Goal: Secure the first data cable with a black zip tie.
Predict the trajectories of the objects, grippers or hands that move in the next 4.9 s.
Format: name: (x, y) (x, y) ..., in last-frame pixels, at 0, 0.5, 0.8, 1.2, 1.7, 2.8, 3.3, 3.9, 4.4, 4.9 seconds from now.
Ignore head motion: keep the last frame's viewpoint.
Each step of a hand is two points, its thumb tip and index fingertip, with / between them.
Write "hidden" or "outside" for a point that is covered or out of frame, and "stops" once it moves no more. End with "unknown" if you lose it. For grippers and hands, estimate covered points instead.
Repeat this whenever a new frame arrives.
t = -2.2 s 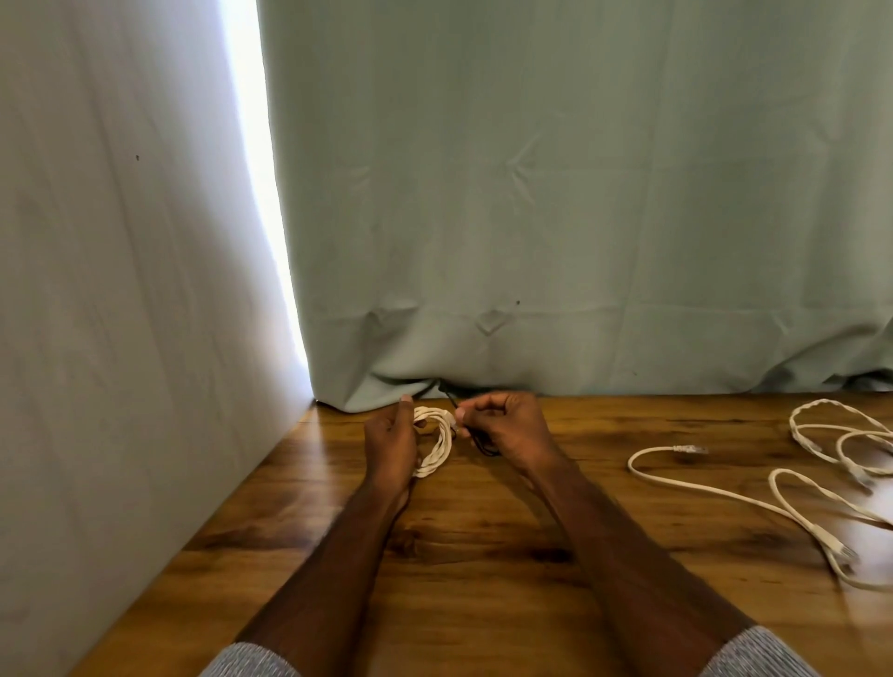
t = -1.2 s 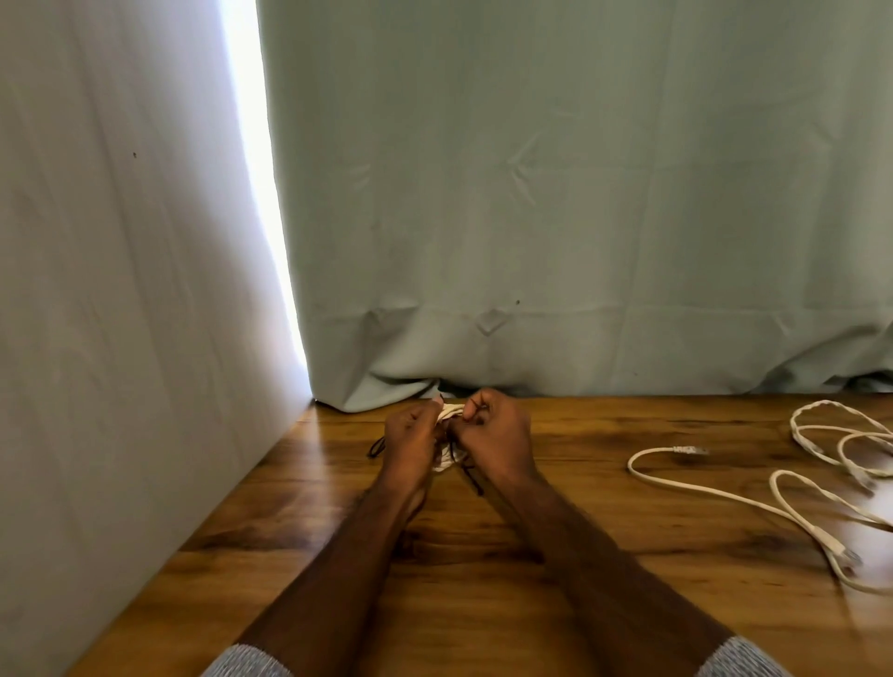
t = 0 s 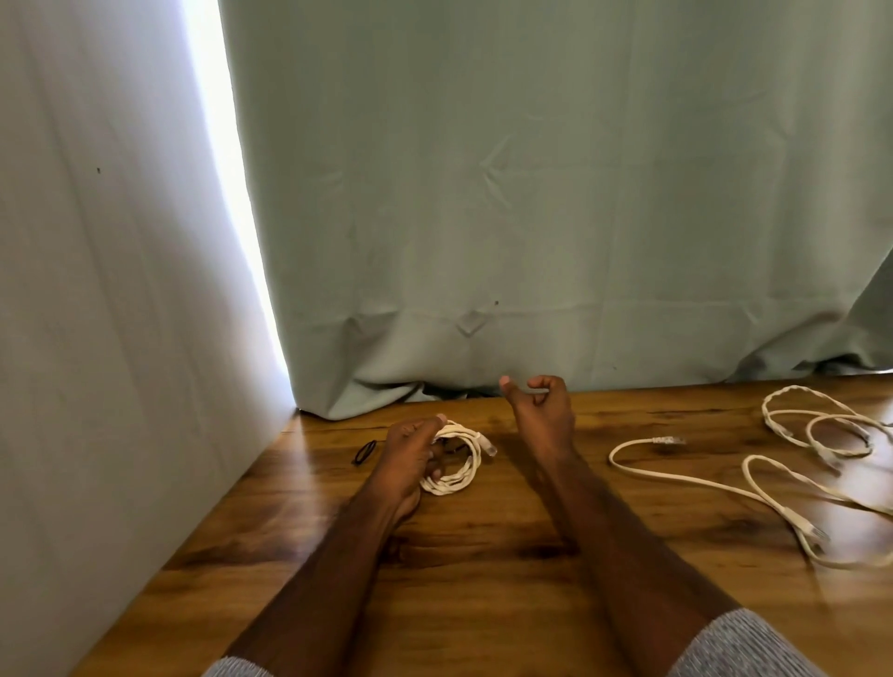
coiled white data cable: (455, 459) (439, 453) (438, 458) (449, 460) (436, 455) (446, 452) (454, 459) (453, 471) (448, 469) (463, 476)
black zip tie: (449, 445) (447, 435) (442, 426) (467, 421) (461, 424) (460, 421) (460, 425) (468, 430) (451, 417) (447, 432)
left hand: (446, 419)/(453, 432) (426, 413)/(437, 423) (427, 417)/(439, 426) (443, 417)/(446, 434) (427, 415)/(437, 429) (435, 412)/(442, 431) (449, 412)/(460, 430) (457, 423)/(463, 448) (446, 428)/(450, 440) (461, 431)/(455, 433)
right hand: (507, 375)/(523, 385) (444, 451)/(439, 415) (439, 427)/(440, 418) (455, 401)/(459, 397) (461, 435)/(453, 424) (460, 402)/(449, 402) (474, 444)/(454, 417) (468, 430)/(457, 431) (484, 390)/(472, 390) (459, 419)/(452, 413)

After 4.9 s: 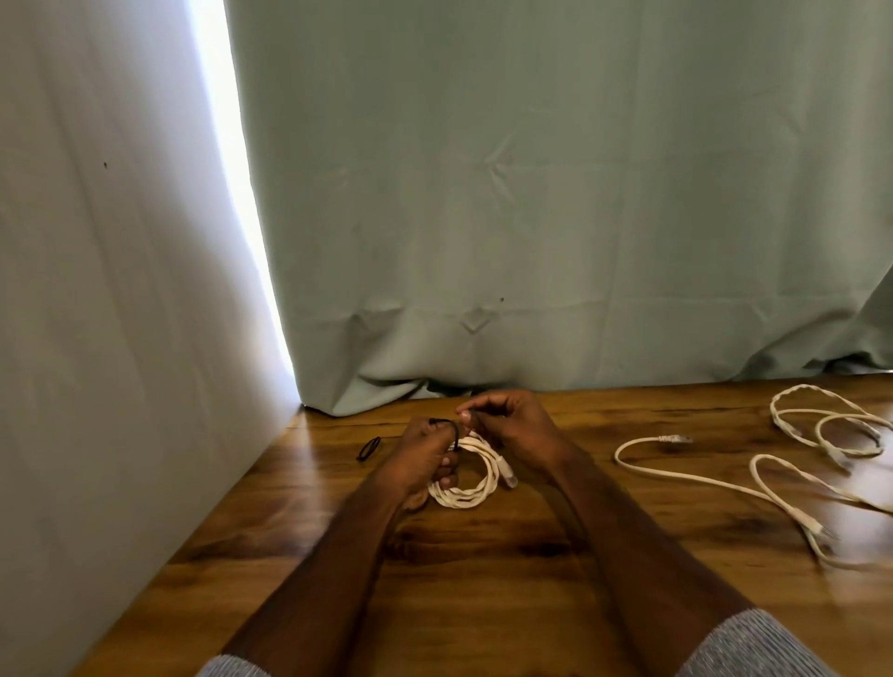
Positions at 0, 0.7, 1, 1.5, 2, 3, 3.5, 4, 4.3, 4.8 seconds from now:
coiled white data cable: (467, 473) (471, 474) (472, 473) (479, 457) (481, 457) (517, 482) (469, 455) (443, 465) (434, 450) (435, 450)
black zip tie: (452, 429) (455, 418) (461, 420) (486, 398) (496, 392) (528, 404) (465, 382) (421, 432) (407, 432) (414, 434)
left hand: (466, 428)/(460, 430) (456, 431)/(462, 432) (459, 433)/(466, 440) (471, 399)/(476, 410) (483, 416)/(484, 433) (522, 443)/(528, 454) (453, 413)/(461, 416) (423, 423)/(439, 417) (419, 415)/(424, 419) (427, 405)/(437, 406)
right hand: (464, 416)/(457, 410) (452, 421)/(453, 413) (451, 423)/(459, 414) (472, 395)/(482, 396) (486, 377)/(501, 386) (520, 380)/(529, 393) (459, 369)/(470, 381) (409, 451)/(415, 436) (449, 457)/(436, 409) (439, 418)/(442, 421)

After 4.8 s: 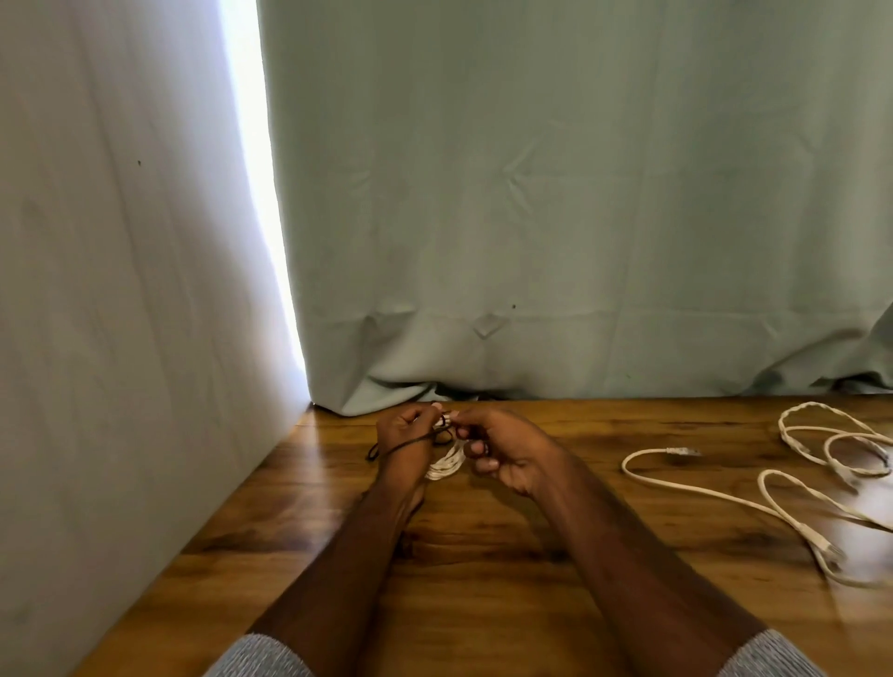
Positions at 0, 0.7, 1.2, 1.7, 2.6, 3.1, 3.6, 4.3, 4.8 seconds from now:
coiled white data cable: (445, 452) (442, 446) (454, 446) (463, 451) (503, 476) (483, 458) (470, 463) stops
black zip tie: (426, 436) (447, 413) (455, 416) (463, 420) (510, 422) (484, 408) (461, 424) stops
left hand: (438, 408)/(448, 409) (428, 407)/(433, 409) (441, 407)/(447, 418) (452, 408)/(460, 420) (502, 431)/(509, 444) (467, 419)/(475, 423) (456, 421)/(462, 424) (449, 420)/(456, 424) (447, 417)/(456, 422)
right hand: (451, 421)/(454, 423) (469, 397)/(463, 401) (461, 429)/(468, 407) (465, 439)/(457, 411) (507, 424)/(509, 426) (490, 395)/(490, 395) (461, 417)/(460, 410) (458, 436)/(454, 409) (457, 423)/(463, 402)

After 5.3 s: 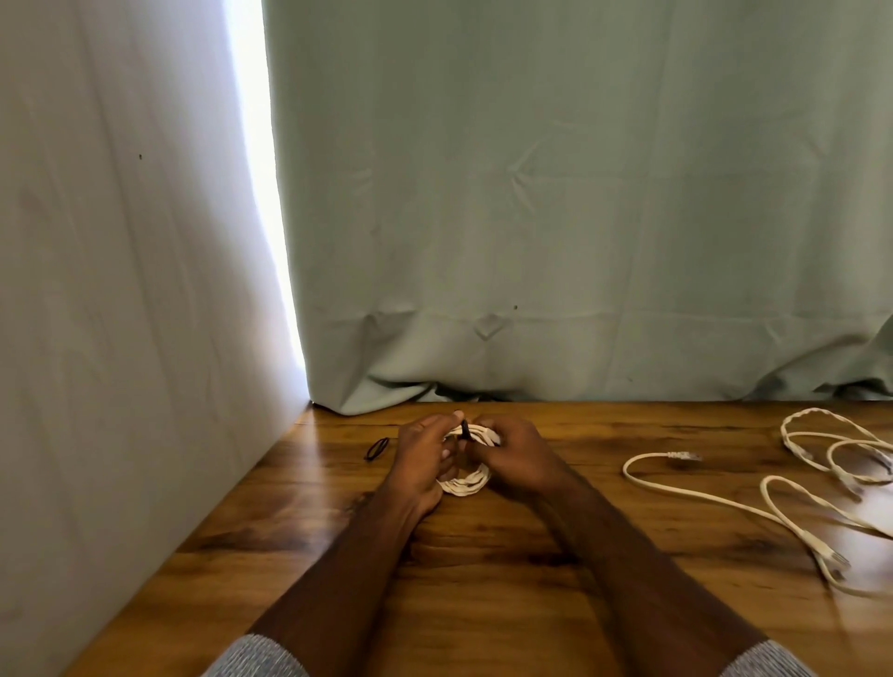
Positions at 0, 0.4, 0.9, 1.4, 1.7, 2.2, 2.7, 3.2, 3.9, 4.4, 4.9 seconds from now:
coiled white data cable: (467, 461) (472, 457) (498, 475) (498, 479) (499, 477) (502, 457) (502, 456) (493, 473) stops
black zip tie: (465, 429) (465, 425) (498, 434) (501, 435) (500, 435) (508, 402) (517, 405) (499, 412) (494, 433) stops
left hand: (459, 418)/(462, 430) (465, 413)/(462, 427) (495, 426)/(507, 442) (496, 434)/(504, 449) (502, 432)/(508, 449) (507, 416)/(516, 415) (517, 427)/(522, 431) (489, 426)/(492, 441) stops
right hand: (458, 446)/(457, 441) (508, 406)/(476, 418) (490, 437)/(481, 419) (499, 427)/(501, 433) (499, 411)/(503, 420) (507, 386)/(509, 397) (516, 387)/(518, 399) (509, 389)/(511, 387) (498, 422)/(492, 414) stops

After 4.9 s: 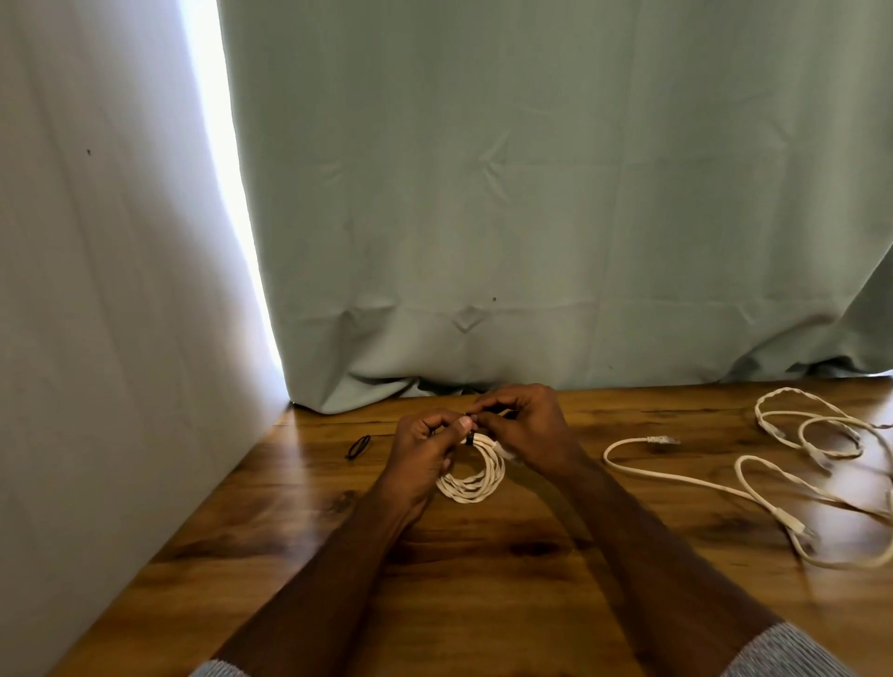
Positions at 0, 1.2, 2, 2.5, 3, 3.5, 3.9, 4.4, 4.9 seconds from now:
coiled white data cable: (473, 469) (475, 461) (476, 454) (479, 457) (478, 440) (472, 461) (379, 470) (250, 486) (254, 477)
black zip tie: (472, 426) (486, 399) (480, 409) (487, 400) (489, 401) (460, 429) (357, 457) (292, 494) (232, 530)
left hand: (468, 419)/(476, 429) (482, 419)/(481, 400) (486, 434)/(478, 426) (481, 418)/(490, 425) (489, 431)/(488, 434) (464, 441)/(464, 440) (368, 471)/(363, 465) (223, 500)/(233, 479) (202, 501)/(222, 476)
right hand: (473, 414)/(468, 407) (502, 365)/(493, 374) (495, 384)/(496, 364) (487, 392)/(480, 409) (489, 392)/(485, 409) (457, 414)/(456, 423) (363, 484)/(359, 465) (249, 502)/(248, 489) (247, 498)/(251, 478)

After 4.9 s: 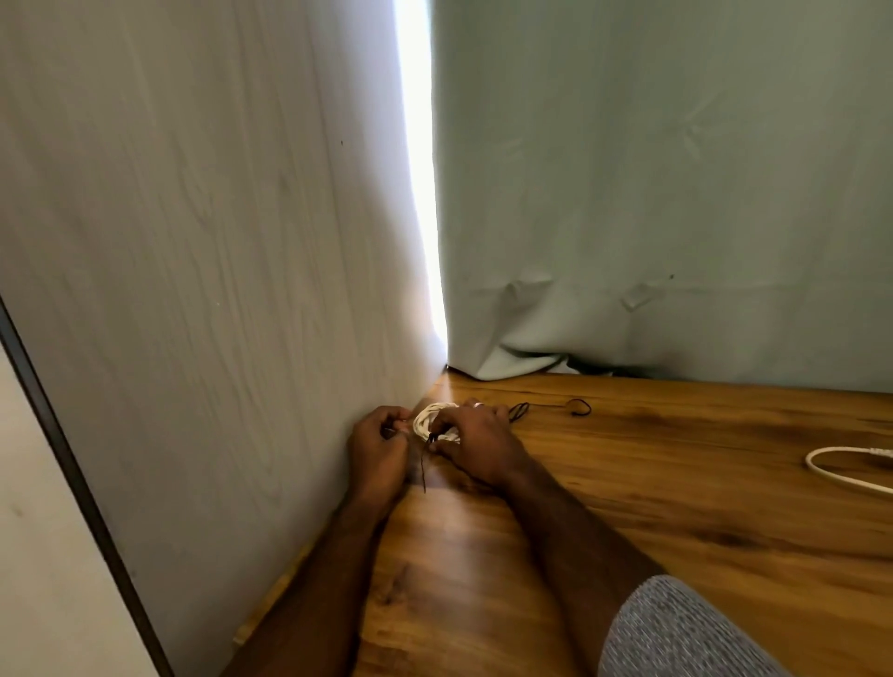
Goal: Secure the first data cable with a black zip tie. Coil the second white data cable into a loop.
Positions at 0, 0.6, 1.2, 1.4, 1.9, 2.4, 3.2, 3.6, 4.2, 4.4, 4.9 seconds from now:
coiled white data cable: (435, 423) (458, 426) stops
black zip tie: (424, 462) (442, 444) stops
left hand: (397, 435)/(413, 417) (545, 407)/(551, 406) (803, 464)/(822, 459) outside outside (680, 390)/(708, 396) (678, 390)/(702, 398) (767, 393)/(796, 402) (709, 386)/(742, 409) (717, 376)/(744, 400) (726, 372)/(770, 416)
right hand: (430, 439)/(431, 423) (570, 446)/(561, 440) outside/(873, 439) outside outside outside outside outside outside outside (744, 392)/(725, 402)

